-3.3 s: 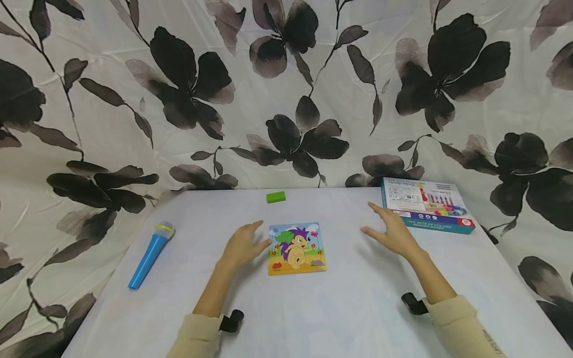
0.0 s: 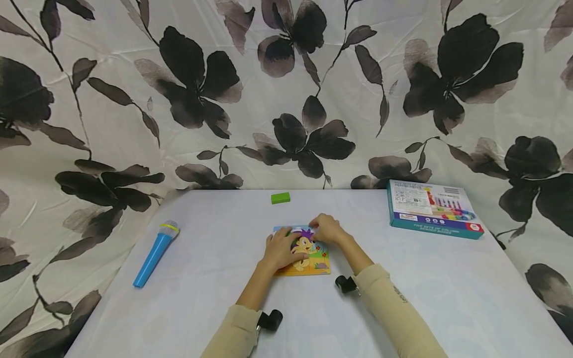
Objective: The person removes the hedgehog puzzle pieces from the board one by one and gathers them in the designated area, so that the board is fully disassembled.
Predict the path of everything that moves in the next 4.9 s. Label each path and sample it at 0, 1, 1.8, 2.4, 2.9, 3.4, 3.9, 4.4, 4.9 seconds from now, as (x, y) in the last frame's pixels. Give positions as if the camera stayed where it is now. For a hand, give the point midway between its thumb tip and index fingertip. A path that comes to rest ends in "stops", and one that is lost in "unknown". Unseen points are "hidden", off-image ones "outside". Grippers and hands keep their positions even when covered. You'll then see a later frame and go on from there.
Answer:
blue and purple puzzle piece with pink butterfly: (314, 233) (315, 230) (356, 230) (390, 238) (394, 242) stops
right hand: (301, 231) (305, 223) (347, 222) (380, 229) (384, 235) (383, 235) (383, 236) (352, 221) (306, 225)

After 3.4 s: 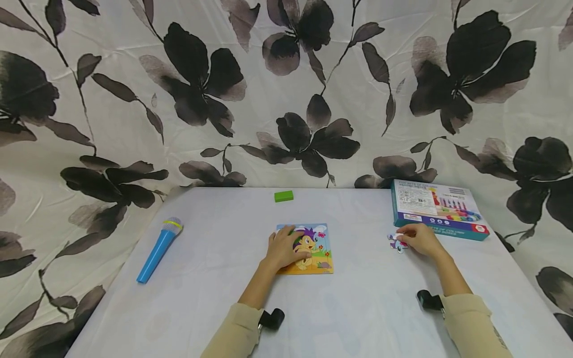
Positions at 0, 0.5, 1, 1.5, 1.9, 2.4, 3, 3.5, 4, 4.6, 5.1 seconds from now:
purple and green puzzle piece: (303, 232) (303, 232) (303, 232) (303, 232) (302, 233) (302, 233) (302, 234) (302, 232) (300, 233) (299, 233) (319, 230)
left hand: (299, 241) (299, 242) (299, 242) (298, 242) (296, 241) (293, 242) (290, 242) (288, 242) unknown
right hand: (386, 235) (387, 237) (356, 221) (309, 224) (295, 231) (295, 233) (296, 232) (296, 232) (296, 227) (296, 226) (314, 222)

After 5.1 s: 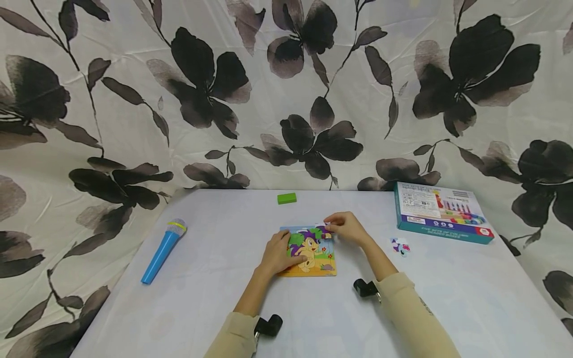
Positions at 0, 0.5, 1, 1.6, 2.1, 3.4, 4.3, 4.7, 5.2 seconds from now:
purple and green puzzle piece: (322, 232) (363, 235) (377, 239) (379, 242) (379, 243) hidden (380, 243) stops
right hand: (317, 224) (358, 226) (372, 232) (371, 235) (373, 236) (338, 225) (285, 232) stops

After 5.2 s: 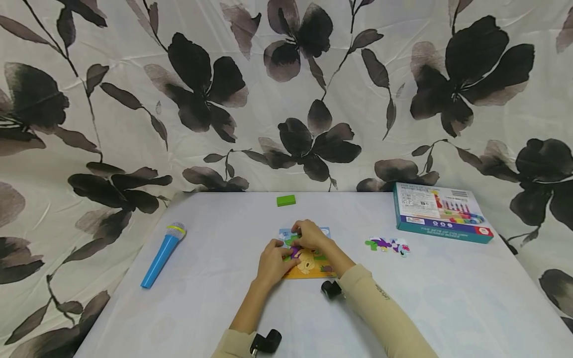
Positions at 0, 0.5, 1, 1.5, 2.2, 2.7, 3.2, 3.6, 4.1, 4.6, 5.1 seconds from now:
blue corner puzzle piece with green tree: (288, 238) (288, 238) (289, 237) (290, 235) (328, 236) (349, 240) (351, 244) (353, 243) stops
right hand: (284, 237) (284, 237) (285, 231) (288, 227) (323, 225) (342, 230) (343, 237) (345, 236) (346, 237) (346, 237) (342, 231)

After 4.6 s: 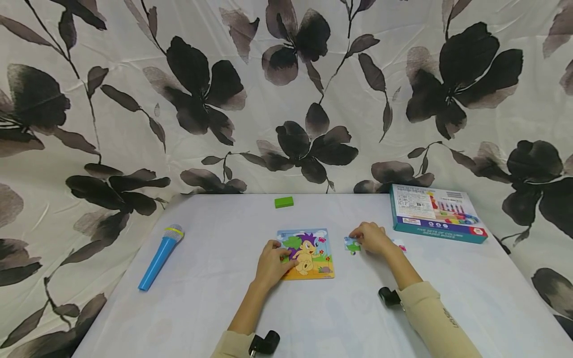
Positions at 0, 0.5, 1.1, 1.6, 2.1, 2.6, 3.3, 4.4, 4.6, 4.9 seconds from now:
left hand: (286, 255) (286, 255) (287, 255) (294, 254) (300, 260) (305, 266) stops
right hand: (344, 238) (340, 232) (313, 242) (306, 247) (306, 245) (305, 241) (305, 249) stops

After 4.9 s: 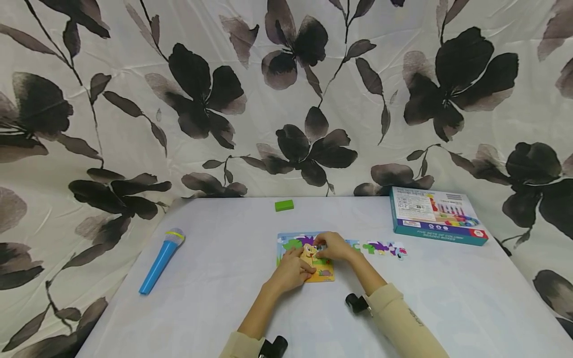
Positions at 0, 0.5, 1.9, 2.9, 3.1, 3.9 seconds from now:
puzzle piece with hedgehog face and flowers: (315, 251) (316, 251) (317, 250) (399, 263) stops
right hand: (307, 251) (309, 248) (312, 244) (391, 256) (398, 260) (397, 264)

